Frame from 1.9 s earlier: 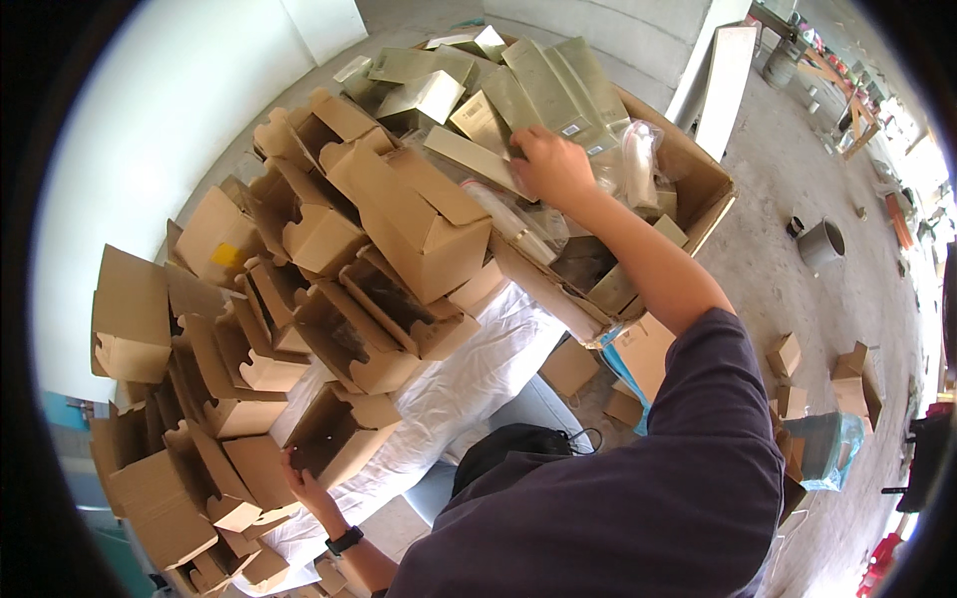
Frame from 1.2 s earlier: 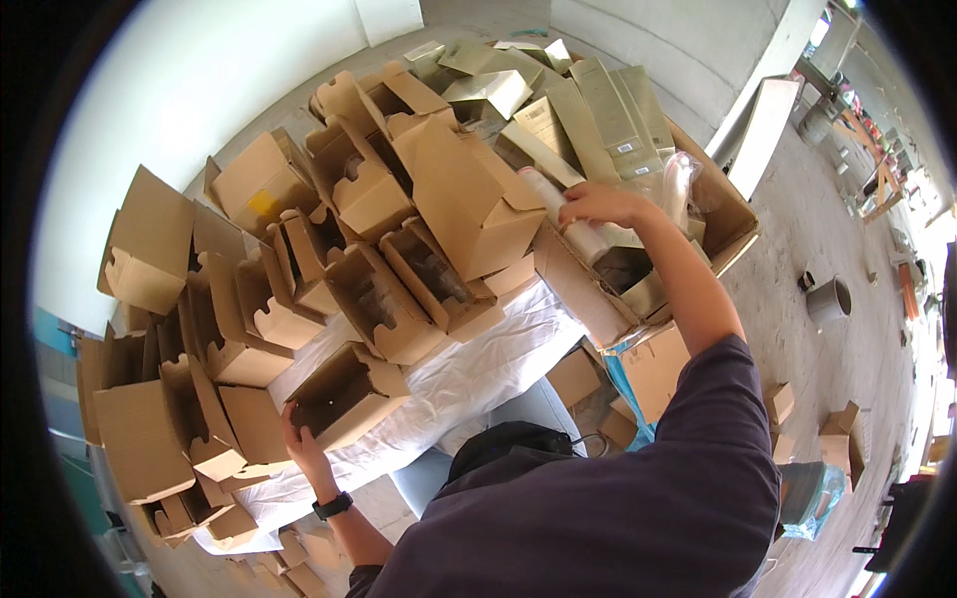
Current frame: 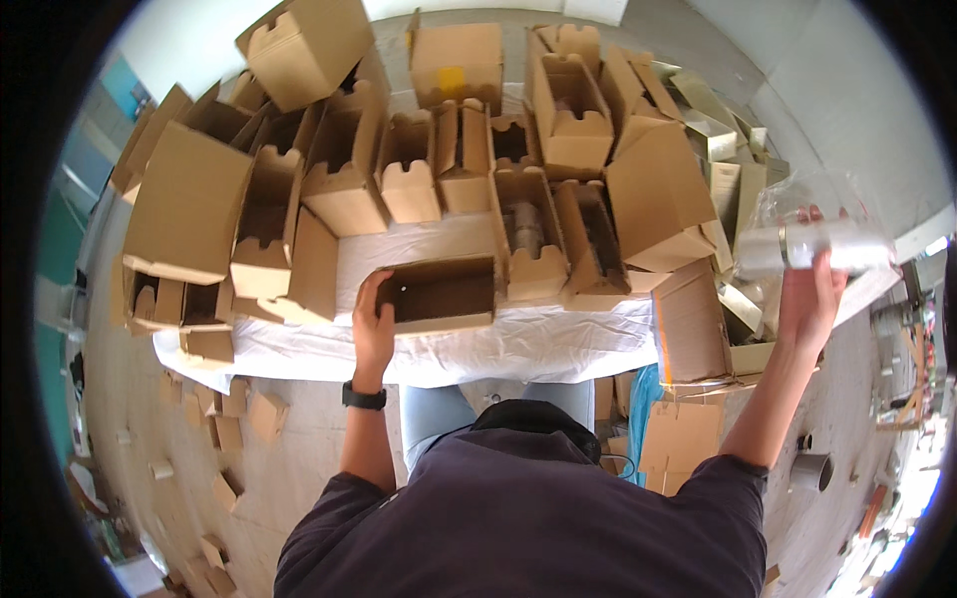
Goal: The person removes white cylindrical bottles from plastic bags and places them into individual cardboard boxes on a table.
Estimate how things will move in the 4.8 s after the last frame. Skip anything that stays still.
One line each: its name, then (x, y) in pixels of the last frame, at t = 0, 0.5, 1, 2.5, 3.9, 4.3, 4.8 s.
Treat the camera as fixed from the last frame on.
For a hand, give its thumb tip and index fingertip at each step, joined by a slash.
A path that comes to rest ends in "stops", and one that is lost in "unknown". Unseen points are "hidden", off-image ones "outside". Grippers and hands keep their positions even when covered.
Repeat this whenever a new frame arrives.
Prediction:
white cylindrical bottle with gold band: (815, 247) (511, 249) (408, 282) hidden (492, 228) (422, 257) (410, 292)
clear plastic zip bag: (812, 227) (501, 223) (401, 282) hidden (475, 242) (423, 260) (417, 290)
open brown cardboard box: (435, 295) (432, 295) (436, 309) (440, 293) (413, 250) (409, 242) (409, 242)
left hand: (382, 307)/(388, 273) (390, 306)/(394, 271) (397, 301)/(393, 271) (390, 316)/(391, 272) (376, 244)/(365, 215) (442, 279)/(421, 234) (347, 262)/(384, 252)
right hand: (823, 252)/(830, 212) (492, 270)/(510, 213) (428, 301)/(419, 260) (417, 311)/(413, 308) (474, 266)/(478, 247) (447, 311)/(458, 271) (463, 340)/(498, 291)

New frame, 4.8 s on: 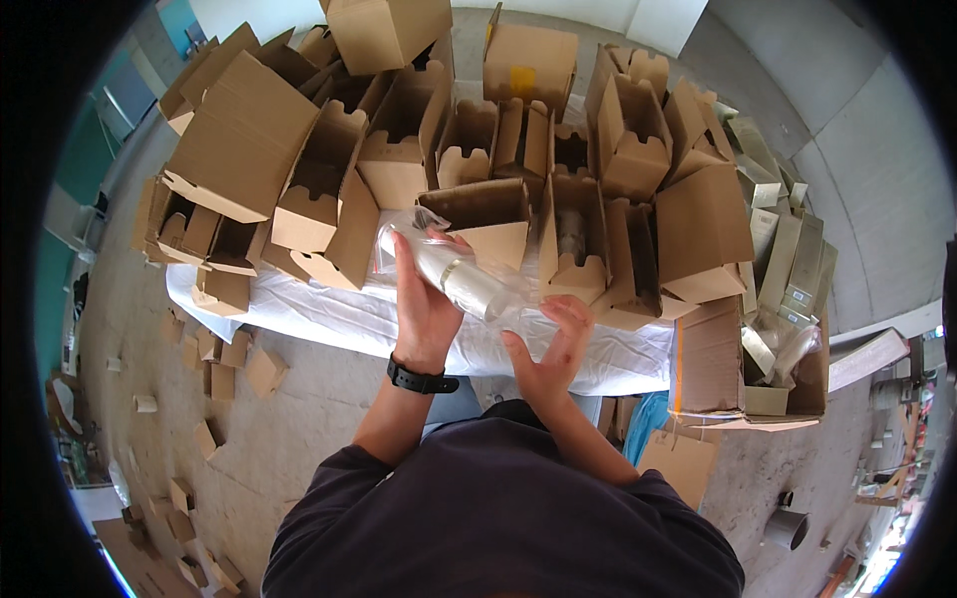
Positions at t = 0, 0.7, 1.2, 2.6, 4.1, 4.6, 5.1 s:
white cylindrical bottle with gold band: (453, 275) (496, 302) (613, 332) (557, 333) (568, 337) (502, 357) (571, 287)
clear plastic zip bag: (461, 275) (486, 306) (455, 299) (482, 263) (465, 297) (464, 357) (491, 358)
left hand: (395, 234)/(435, 232) (477, 311)/(488, 273) (468, 316)/(452, 265) (446, 284)/(433, 277) (392, 313)/(394, 319) (467, 386)/(464, 292) (481, 321)/(489, 299)
right hand: (497, 332)/(542, 290) (520, 335)/(537, 291) (658, 301)/(640, 292) (546, 303)/(536, 266) (549, 297)/(557, 276) (474, 362)/(481, 338) (657, 269)/(629, 259)

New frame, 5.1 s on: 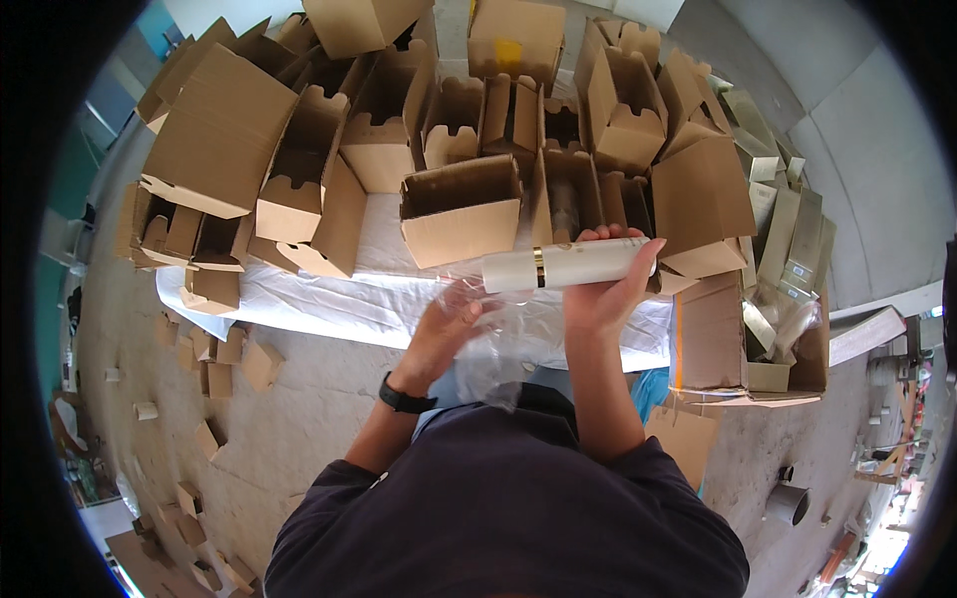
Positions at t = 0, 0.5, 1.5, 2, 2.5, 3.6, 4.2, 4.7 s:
white cylindrical bottle with gold band: (568, 265) (485, 294) (531, 269) (553, 243) (545, 233) (540, 229) (498, 302) (498, 283)
clear plastic zip bag: (487, 341) (467, 323) (465, 304) (488, 311) (491, 334) (508, 329) (462, 294) (498, 304)
left hand: (476, 303)/(483, 279) (470, 303)/(458, 259) (436, 273)/(444, 259) (466, 295)/(468, 282) (473, 294)/(487, 289) (484, 307)/(486, 287) (487, 301)/(471, 255) (498, 306)/(481, 266)
right hand: (657, 244)/(627, 234) (519, 323)/(517, 282) (541, 271)/(526, 256) (561, 239)/(558, 214) (554, 224)/(549, 203) (528, 235)/(548, 193) (471, 326)/(485, 268) (496, 305)/(536, 232)

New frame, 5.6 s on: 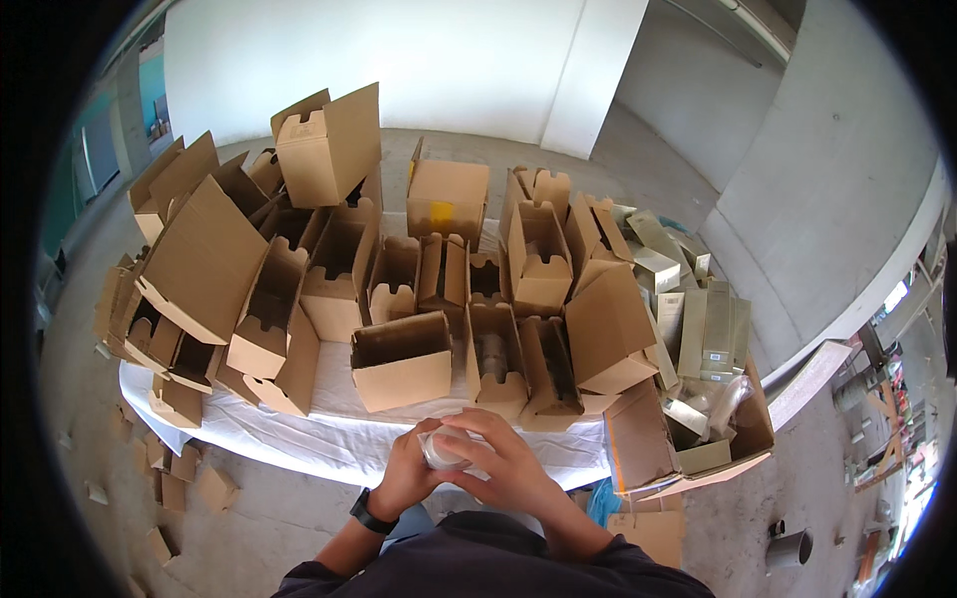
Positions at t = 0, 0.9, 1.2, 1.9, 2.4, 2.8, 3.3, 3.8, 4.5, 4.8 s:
white cylindrical bottle with gold band: (447, 448) (426, 430) (448, 445) (418, 431) (413, 416) (406, 403) (469, 314) (388, 331) (380, 359) (380, 362)
clear plastic zip bag: (446, 451) (462, 444) (459, 434) (440, 421) (411, 413) (405, 400) (476, 310) (388, 326) (380, 359) (380, 362)
left hand: (468, 466)/(451, 424) (446, 432)/(430, 394) (443, 434)/(438, 393) (426, 410)/(417, 382) (391, 392)/(407, 376) (365, 396)/(400, 372) (393, 404)/(377, 360) (394, 407)/(380, 364) (382, 405)/(380, 365) (386, 408)/(383, 366)
right hand: (448, 470)/(443, 437) (469, 435)/(467, 413) (467, 398)/(472, 379) (461, 395)/(456, 378) (427, 413)/(423, 392) (426, 456)/(408, 409) (446, 338)/(470, 292) (414, 359)/(401, 334) (421, 372)/(408, 367) (427, 376)/(419, 370)

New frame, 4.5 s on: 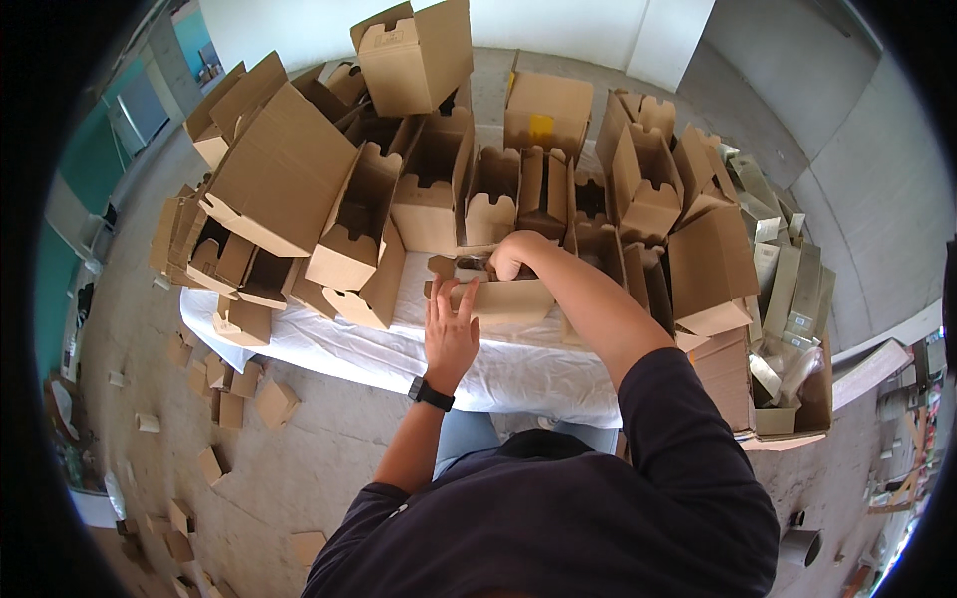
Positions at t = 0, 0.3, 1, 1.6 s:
white cylindrical bottle with gold band: (473, 272) (472, 275) (490, 286) (508, 297)
clear plastic zip bag: (473, 272) (472, 275) (490, 286) (508, 297)
left hand: (472, 321)/(476, 279) (476, 323)/(479, 280) (483, 317)/(476, 279) (477, 313)/(470, 297)
right hand: (515, 288)/(499, 283) (520, 293)/(510, 287) (494, 288)/(499, 288) (540, 311)/(561, 282)

